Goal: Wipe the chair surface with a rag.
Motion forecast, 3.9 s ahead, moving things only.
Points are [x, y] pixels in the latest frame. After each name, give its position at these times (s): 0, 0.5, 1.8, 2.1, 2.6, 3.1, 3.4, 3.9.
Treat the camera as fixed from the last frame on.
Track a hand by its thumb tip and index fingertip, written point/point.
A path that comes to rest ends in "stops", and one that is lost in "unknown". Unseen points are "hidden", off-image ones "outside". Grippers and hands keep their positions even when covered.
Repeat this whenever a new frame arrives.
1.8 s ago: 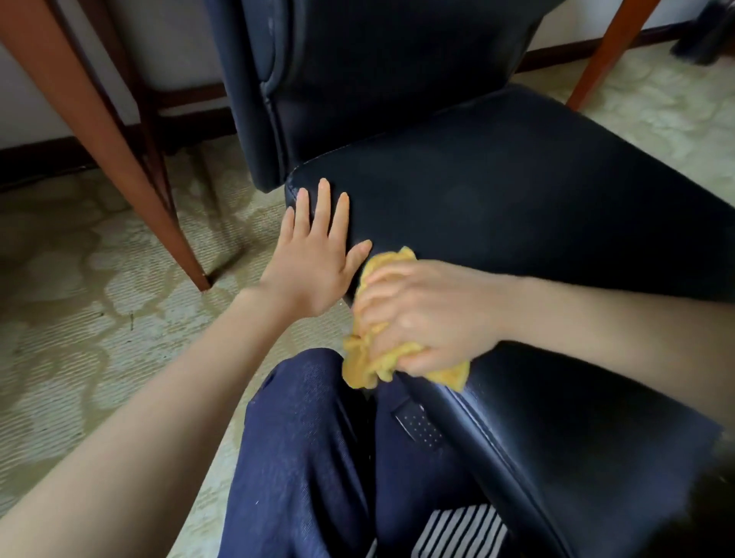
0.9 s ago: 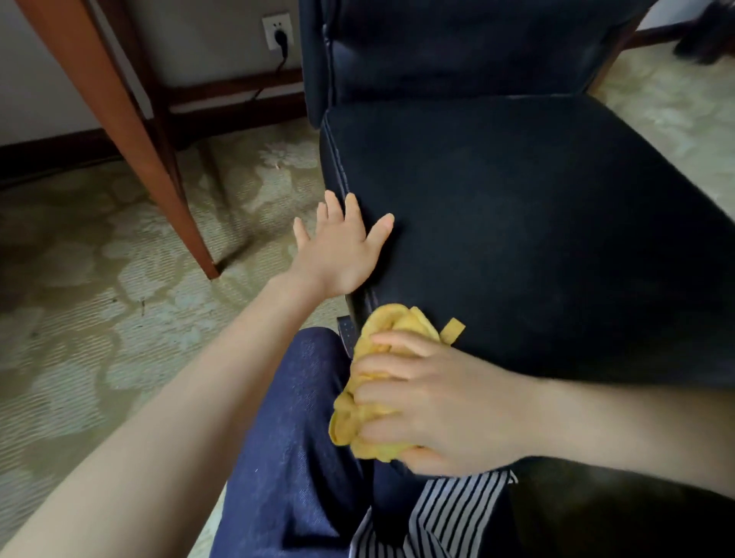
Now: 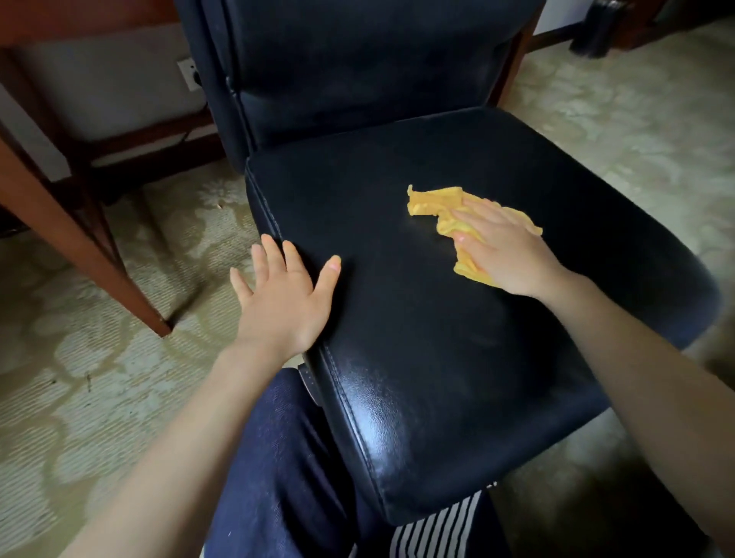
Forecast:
yellow rag: [465, 228] [504, 376] [536, 290] [570, 377] [706, 308] [627, 375] [542, 403] [522, 278]
black leather swivel chair: [402, 184] [399, 178] [419, 174] stops
left hand: [331, 260]/[282, 239] [490, 301]/[462, 241] [548, 353]/[525, 290] [529, 362]/[509, 311] [533, 361]/[514, 304] [549, 380]/[538, 314] [554, 388]/[539, 310] [537, 340]/[515, 262]
right hand: [461, 231]/[448, 204] [465, 392]/[452, 348] [511, 305]/[512, 271] [555, 396]/[574, 362] [713, 301]/[726, 291] [601, 385]/[637, 363] [504, 430]/[535, 386] [494, 281]/[486, 254]

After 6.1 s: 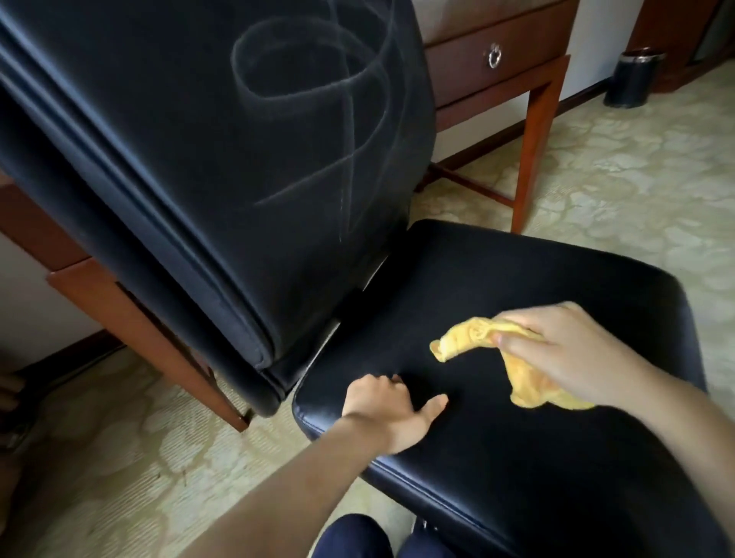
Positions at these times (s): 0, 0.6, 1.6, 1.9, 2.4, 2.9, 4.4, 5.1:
yellow rag: [517, 359] hidden hidden hidden outside outside outside outside
black leather swivel chair: [379, 282] outside hidden hidden outside outside outside outside

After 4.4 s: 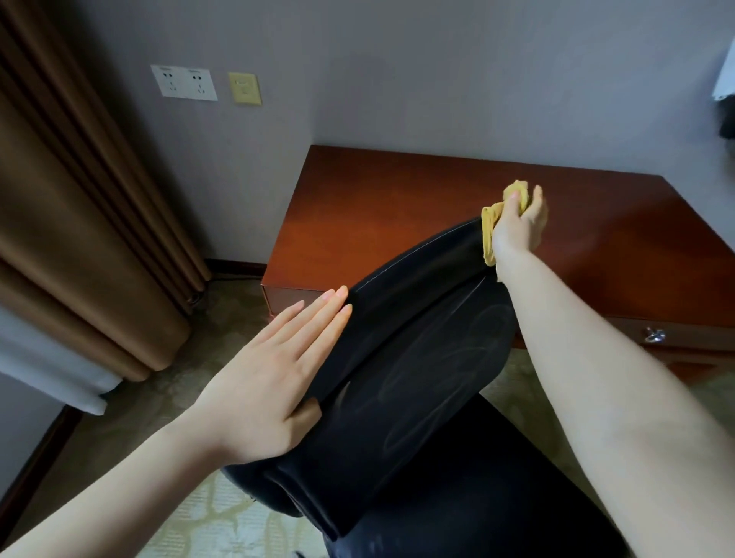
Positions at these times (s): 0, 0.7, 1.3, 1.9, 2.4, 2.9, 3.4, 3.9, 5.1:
yellow rag: [501, 219] [425, 307] [315, 443] [445, 314] [511, 267] [463, 267] [334, 399] [392, 314] [396, 339]
black leather swivel chair: [413, 420] [384, 455] [389, 463] [404, 459] [417, 443] [390, 453] [393, 474] [381, 485] [393, 453]
left hand: [312, 399]/[349, 308] [319, 373]/[351, 301] [310, 374]/[342, 307] [318, 381]/[344, 310] [324, 376]/[348, 308] [317, 380]/[346, 308] [325, 404]/[352, 314] [330, 409]/[350, 320] [336, 385]/[348, 312]
right hand: [519, 192]/[538, 187] [404, 318]/[424, 299] [298, 466]/[305, 420] [439, 318]/[461, 288] [524, 250]/[524, 254] [447, 280]/[473, 263] [292, 415]/[321, 356] [386, 308]/[401, 274] [374, 350]/[388, 320]

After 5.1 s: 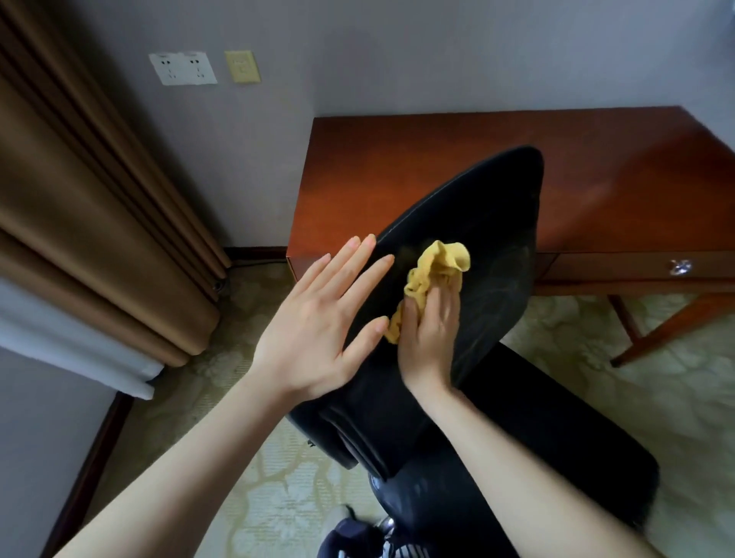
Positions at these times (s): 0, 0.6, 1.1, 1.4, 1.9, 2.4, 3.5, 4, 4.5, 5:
yellow rag: [431, 280] [355, 409] [463, 326] [515, 300] [639, 289] outside outside outside outside outside
black leather swivel chair: [442, 374] [457, 394] [458, 392] [443, 361] [494, 333] [601, 340] outside outside outside outside
left hand: [388, 312]/[388, 250] [372, 309]/[379, 261] [389, 299]/[393, 252] [418, 257]/[431, 214] [503, 228]/[520, 160] [595, 199]/[599, 140] outside outside outside outside
right hand: [411, 291]/[421, 264] [359, 418]/[331, 427] [478, 330]/[449, 324] [529, 331]/[497, 293] [648, 331]/[615, 288] outside outside outside outside outside

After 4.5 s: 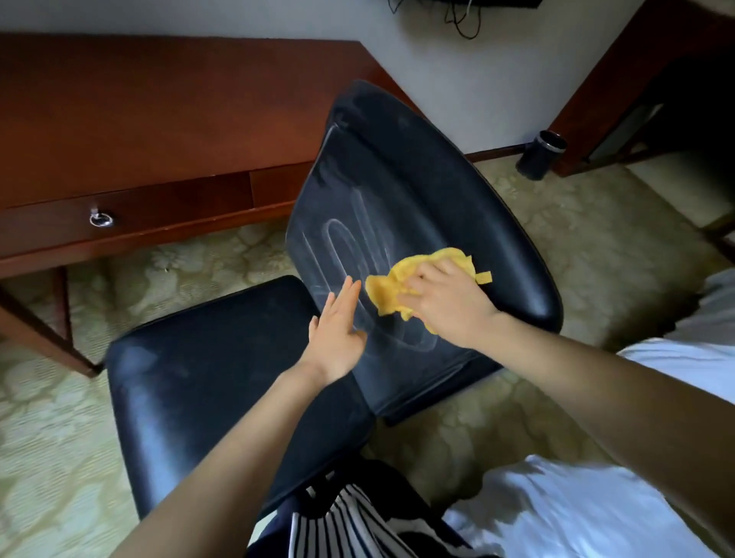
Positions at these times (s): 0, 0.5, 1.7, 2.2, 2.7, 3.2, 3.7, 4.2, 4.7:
yellow rag: [419, 284] [476, 276] [418, 180] [351, 165] [377, 225] [394, 231] [318, 216] [369, 243] [331, 187]
black leather swivel chair: [350, 322] [345, 323] [361, 283] [337, 289] [342, 297] [357, 282] [370, 286] [361, 281] [370, 261]
left hand: [354, 331]/[358, 275] [400, 335]/[394, 276] [464, 260]/[423, 203] [467, 300]/[438, 240] [395, 256]/[396, 264] [425, 228]/[390, 206] [339, 228]/[302, 194] [383, 258]/[357, 215] [349, 192]/[346, 174]
right hand: [421, 318]/[415, 313] [500, 284]/[472, 282] [433, 194]/[413, 185] [347, 186]/[339, 185] [378, 249]/[360, 248] [417, 181]/[396, 152] [376, 155]/[367, 124] [391, 148]/[385, 91] [388, 154]/[371, 127]

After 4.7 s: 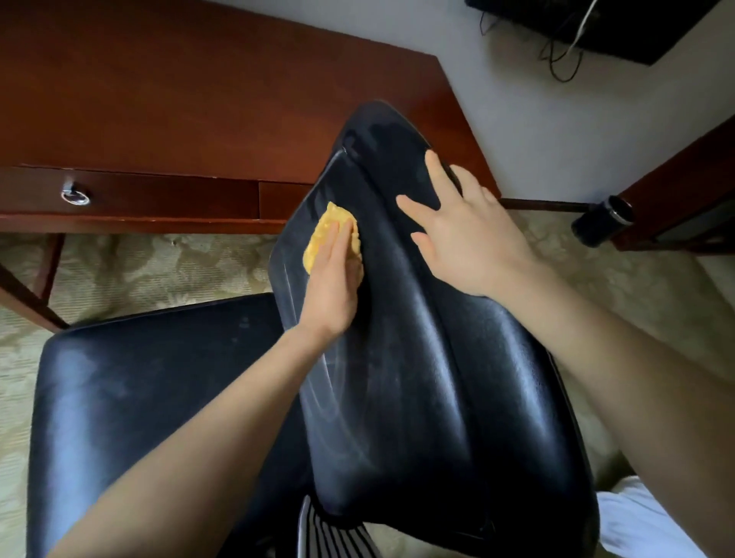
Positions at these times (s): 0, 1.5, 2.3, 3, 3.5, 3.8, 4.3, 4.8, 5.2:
yellow rag: [333, 242] [295, 174] [365, 358] [306, 243] [305, 244] [340, 328] [341, 373] [291, 253] [289, 242]
black leather swivel chair: [350, 362] [329, 333] [320, 365] [331, 346] [338, 342] [325, 361] [324, 361] [334, 342] [329, 342]
left hand: [354, 255]/[358, 228] [312, 190]/[312, 159] [377, 402]/[390, 356] [318, 254]/[316, 220] [316, 262]/[317, 228] [357, 359]/[363, 319] [360, 402]/[360, 351] [295, 255]/[311, 243] [298, 258]/[300, 227]
right hand: [414, 226]/[402, 184] [410, 210]/[390, 183] [418, 217]/[396, 190] [422, 222]/[401, 194] [421, 219]/[398, 193] [420, 221]/[396, 194] [394, 254]/[386, 203] [397, 254]/[386, 205] [393, 249]/[390, 202]

